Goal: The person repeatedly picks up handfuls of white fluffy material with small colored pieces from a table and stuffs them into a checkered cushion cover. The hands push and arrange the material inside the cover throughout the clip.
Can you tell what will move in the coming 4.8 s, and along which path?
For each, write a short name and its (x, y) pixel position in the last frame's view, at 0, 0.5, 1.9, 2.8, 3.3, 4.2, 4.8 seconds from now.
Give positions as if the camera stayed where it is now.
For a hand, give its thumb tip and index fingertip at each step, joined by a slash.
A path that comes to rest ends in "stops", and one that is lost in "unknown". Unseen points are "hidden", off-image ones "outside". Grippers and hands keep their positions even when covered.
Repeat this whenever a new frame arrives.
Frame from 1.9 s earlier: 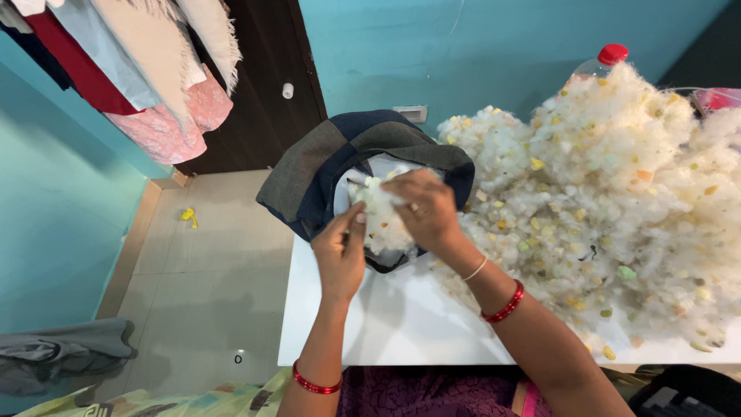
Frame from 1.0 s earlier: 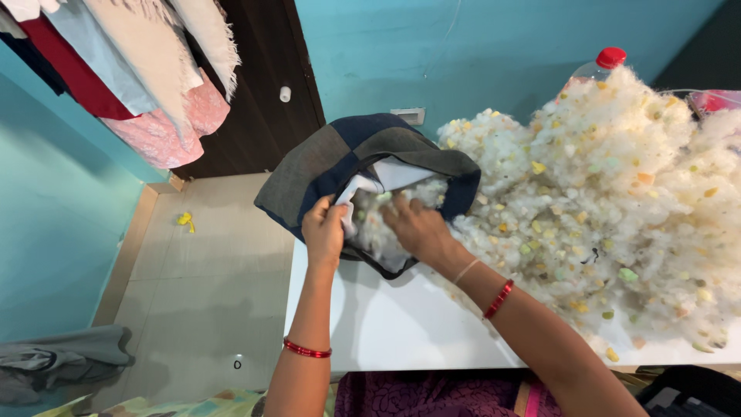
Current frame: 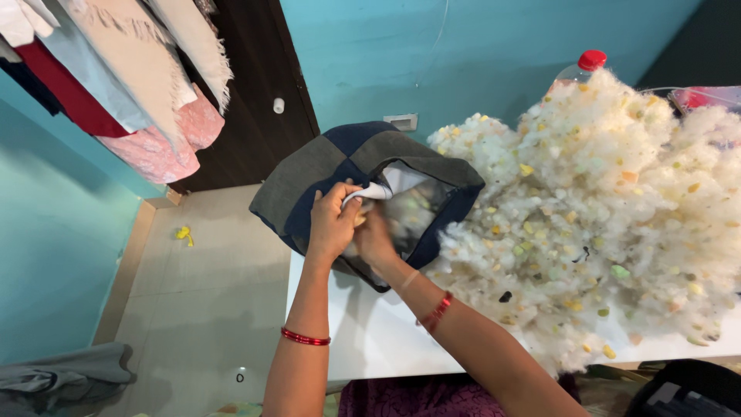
handful of white speckled stuffing: hidden hidden hidden (470, 253) (504, 225) (402, 247) (411, 254)
left hand: (359, 197)/(361, 192) (364, 205)/(355, 174) (371, 237)/(355, 208) (497, 294)/(440, 223) (495, 273)/(468, 218) (378, 238)/(405, 221) (389, 243)/(409, 223)
right hand: (352, 227)/(357, 203) (383, 241)/(370, 225) (426, 226)/(402, 201) (470, 260)/(461, 239) (508, 201)/(504, 194) (402, 244)/(394, 233) (395, 225)/(409, 185)

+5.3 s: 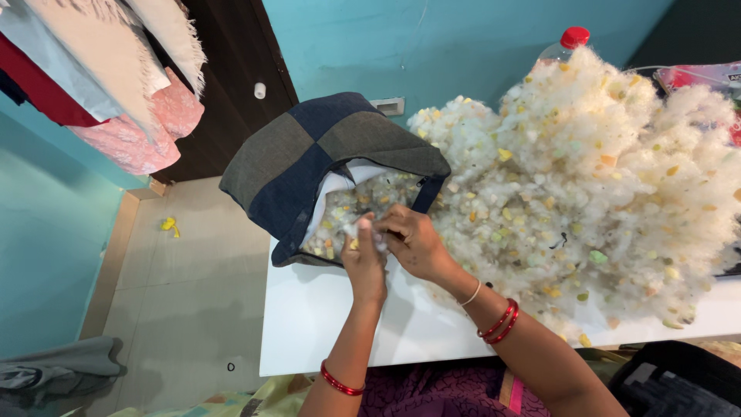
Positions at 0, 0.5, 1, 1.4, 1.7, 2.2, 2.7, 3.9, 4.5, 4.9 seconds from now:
handful of white speckled stuffing: (373, 236) (356, 238) (345, 242) (357, 239) (361, 241) (353, 239) (323, 250) (353, 239) (357, 240) (342, 247)
left hand: (363, 225)/(374, 221) (342, 222)/(355, 226) (330, 230)/(339, 228) (349, 227)/(361, 234) (351, 229)/(357, 236) (343, 229)/(352, 231) (310, 237)/(322, 246) (341, 230)/(350, 236) (356, 227)/(365, 231) (309, 238)/(340, 226)
right hand: (382, 236)/(376, 227) (395, 226)/(391, 213) (403, 207)/(399, 204) (369, 247)/(363, 235) (380, 227)/(379, 227) (363, 246)/(356, 235) (405, 204)/(404, 198) (387, 218)/(382, 215) (375, 232)/(377, 234) (396, 212)/(383, 202)

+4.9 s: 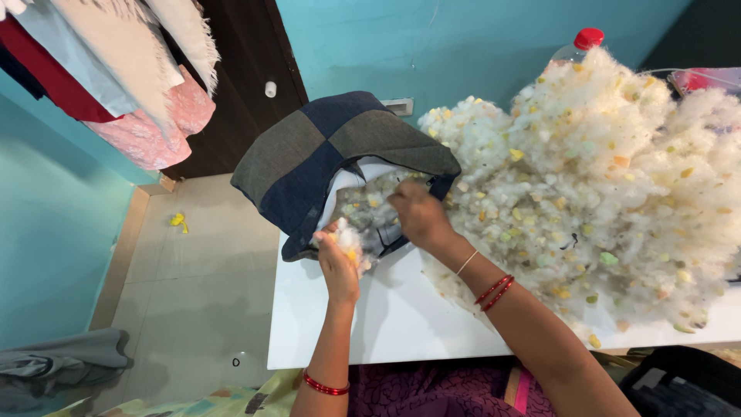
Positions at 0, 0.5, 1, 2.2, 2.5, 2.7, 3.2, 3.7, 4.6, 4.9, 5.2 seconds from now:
handful of white speckled stuffing: (347, 244) (364, 236) (365, 233) (366, 234) (365, 232) (364, 236) (339, 240) (341, 244) (365, 234) (368, 239) (361, 240)
left hand: (315, 234)/(346, 224) (356, 224)/(361, 212) (350, 226)/(361, 215) (346, 223)/(361, 229) (341, 219)/(348, 200) (342, 218)/(339, 199) (340, 233)/(342, 230) (336, 234)/(339, 230) (355, 223)/(372, 226) (358, 224)/(369, 234) (345, 225)/(360, 223)
right hand: (402, 211)/(389, 201) (373, 232)/(371, 225) (387, 221)/(387, 215) (398, 205)/(397, 204) (377, 244)/(365, 222) (370, 240)/(363, 232) (406, 194)/(404, 190) (388, 236)/(380, 219) (373, 232)/(366, 215) (379, 222)/(378, 221) (396, 206)/(396, 202)

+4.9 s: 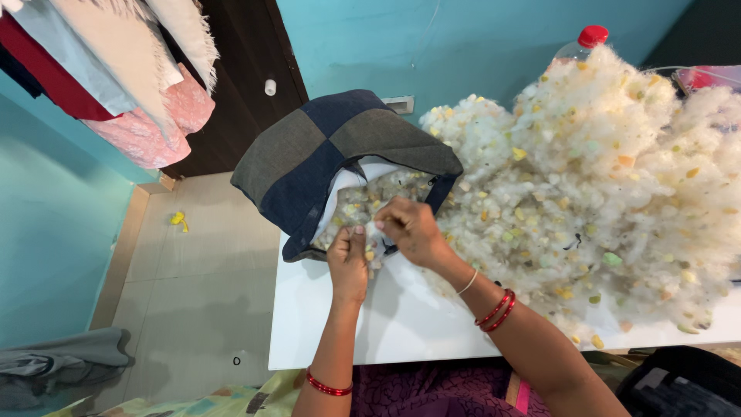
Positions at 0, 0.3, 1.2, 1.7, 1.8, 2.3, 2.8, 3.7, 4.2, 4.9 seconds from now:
handful of white speckled stuffing: (368, 241) (362, 241) (350, 242) (363, 238) (366, 232) (363, 238) (365, 240) (362, 229) (373, 223) (373, 221)
left hand: (359, 225)/(369, 236) (345, 227)/(361, 224) (321, 229)/(354, 220) (338, 225)/(343, 205) (367, 232)/(363, 215) (353, 226)/(357, 225) (353, 228)/(355, 228) (349, 232)/(353, 223) (352, 236)/(356, 229) (369, 245)/(369, 214)
right hand: (380, 223)/(379, 222) (397, 207)/(397, 203) (392, 227)/(378, 210) (369, 231)/(364, 223) (376, 225)/(368, 221) (383, 223)/(379, 209) (393, 207)/(395, 206) (391, 215)/(390, 205) (393, 217)/(389, 207) (382, 248)/(374, 221)

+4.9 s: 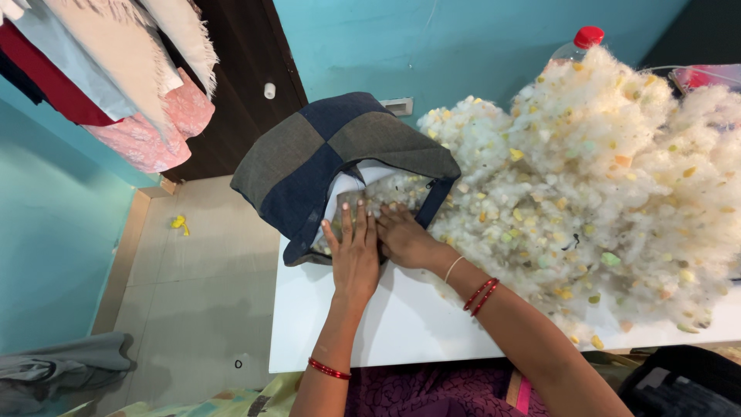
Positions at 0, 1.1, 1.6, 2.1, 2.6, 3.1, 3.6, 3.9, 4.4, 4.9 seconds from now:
handful of white speckled stuffing: hidden (436, 237) (457, 203) (467, 173) (390, 226) (374, 236) (357, 242) (366, 243) (363, 240) (353, 248)
left hand: (369, 244)/(369, 213) (462, 272)/(413, 215) (462, 245)/(456, 235) (469, 230)/(436, 192) (366, 215)/(374, 197) (365, 221)/(366, 211) (359, 231)/(360, 223) (368, 231)/(377, 235) (356, 225)/(366, 229) (345, 231)/(360, 240)
right hand: (382, 246)/(373, 220) (444, 246)/(432, 224) (458, 210)/(455, 187) (483, 169)/(477, 161) (396, 242)/(391, 220) (384, 253)/(380, 241) (406, 215)/(409, 216) (382, 239)/(378, 235) (375, 246)/(368, 235) (406, 209)/(405, 207)

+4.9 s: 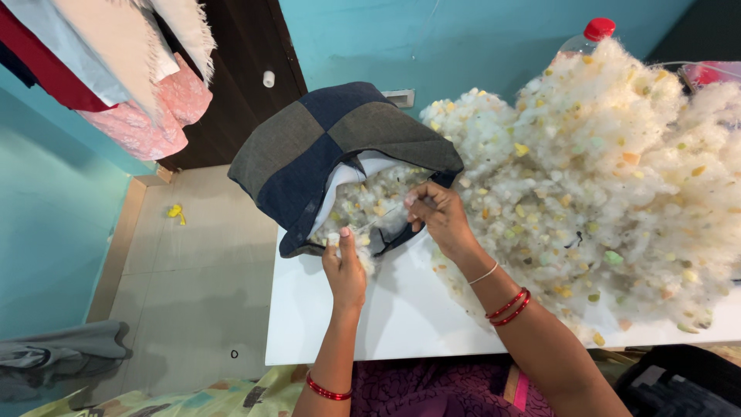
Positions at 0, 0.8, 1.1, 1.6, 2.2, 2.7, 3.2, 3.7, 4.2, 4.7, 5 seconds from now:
handful of white speckled stuffing: (352, 246) (366, 235) (367, 240) (363, 241) (365, 240) (331, 249) (338, 251) (358, 237) (359, 246) (367, 239) (362, 237)
left hand: (343, 228)/(359, 237) (342, 231)/(362, 227) (356, 227)/(365, 234) (335, 229)/(350, 222) (335, 229)/(353, 221) (305, 236)/(326, 234) (305, 242)/(335, 227) (349, 228)/(366, 241) (332, 228)/(352, 243) (344, 228)/(363, 234) (329, 230)/(354, 220)
right hand: (406, 206)/(405, 204) (385, 231)/(381, 213) (377, 234)/(374, 228) (368, 254)/(359, 232) (368, 252)/(365, 235) (402, 194)/(404, 185) (375, 242)/(373, 215) (367, 244)/(367, 239) (397, 223)/(393, 214) (390, 222)/(390, 224) (386, 224)/(382, 214)

